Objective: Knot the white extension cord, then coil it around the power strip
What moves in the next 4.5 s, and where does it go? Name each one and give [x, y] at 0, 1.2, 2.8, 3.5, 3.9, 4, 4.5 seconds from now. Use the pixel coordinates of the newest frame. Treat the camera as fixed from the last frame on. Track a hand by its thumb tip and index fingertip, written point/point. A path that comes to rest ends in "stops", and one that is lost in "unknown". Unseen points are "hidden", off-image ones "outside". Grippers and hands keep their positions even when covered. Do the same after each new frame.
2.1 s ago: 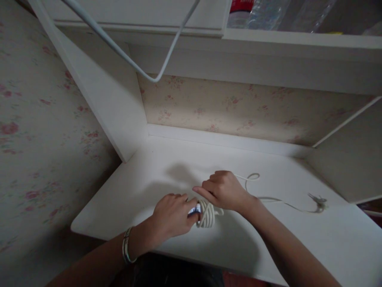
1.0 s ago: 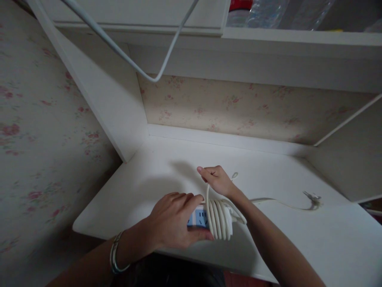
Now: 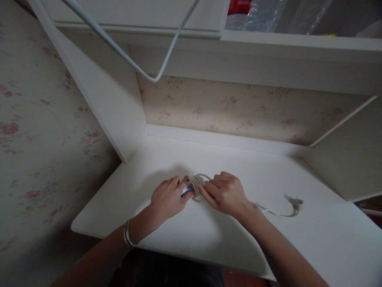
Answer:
white power strip with cord: [192, 188] [197, 191] [201, 196] [194, 189] [205, 212] [208, 221] [201, 194]
left hand: [191, 191]/[188, 179] [191, 201]/[192, 175] [189, 204]/[192, 193] [186, 197]/[188, 186] [193, 220]/[197, 208] [194, 227]/[197, 213] [193, 208]/[194, 185]

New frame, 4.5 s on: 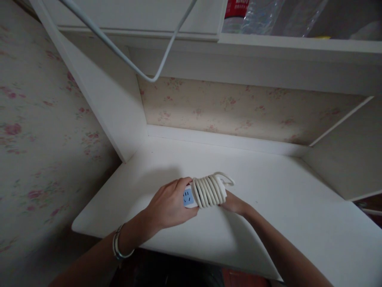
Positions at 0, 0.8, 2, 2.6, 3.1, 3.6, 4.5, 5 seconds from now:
white power strip with cord: [201, 193] [203, 195] [202, 217] [216, 228] [222, 232] [208, 200] [238, 190] hidden
left hand: [192, 206]/[194, 184] [192, 204]/[198, 186] [205, 227]/[209, 215] [202, 238]/[208, 217] [209, 239]/[213, 219] [207, 217]/[203, 186] [220, 218]/[220, 198] [208, 204]/[213, 203]
right hand: [209, 194]/[212, 204] [214, 245]/[204, 227] [208, 250]/[199, 236] [215, 194]/[210, 194] [217, 189]/[208, 194] unknown

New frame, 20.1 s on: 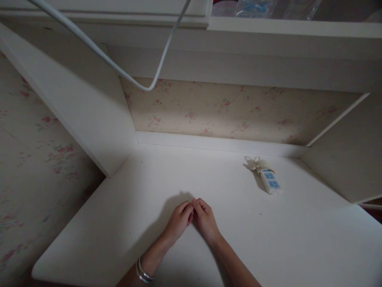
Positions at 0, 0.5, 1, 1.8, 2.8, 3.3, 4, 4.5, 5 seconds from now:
white power strip with cord: [269, 178] [269, 178] [265, 172] [212, 189] [184, 215] [169, 212] [155, 211] [141, 196] [155, 199]
left hand: [194, 204]/[191, 216] [195, 203]/[193, 215] [194, 204]/[192, 217] [208, 195]/[210, 190] [184, 212]/[190, 208] [169, 210]/[174, 209] [152, 211]/[161, 205] [147, 192]/[151, 190] [158, 195]/[164, 192]
right hand: [193, 200]/[192, 211] [202, 196]/[198, 200] [258, 175]/[274, 166] [212, 190]/[218, 181] [205, 181]/[206, 184] [238, 166]/[239, 167] [273, 168]/[275, 169] unknown

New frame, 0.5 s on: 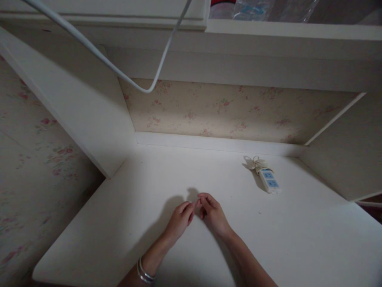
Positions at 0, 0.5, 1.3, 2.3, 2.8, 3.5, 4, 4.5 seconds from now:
white power strip with cord: [267, 178] [263, 171] [211, 189] [183, 215] [168, 212] [155, 211] [141, 197] [154, 199]
left hand: [195, 203]/[193, 215] [194, 204]/[192, 217] [208, 195]/[210, 190] [184, 212]/[190, 208] [169, 210]/[174, 209] [152, 212]/[161, 205] [147, 193]/[150, 190] [157, 195]/[163, 192]
right hand: [201, 196]/[198, 200] [257, 175]/[272, 166] [211, 190]/[218, 181] [204, 181]/[205, 184] [237, 166]/[237, 167] [271, 167]/[273, 168] unknown

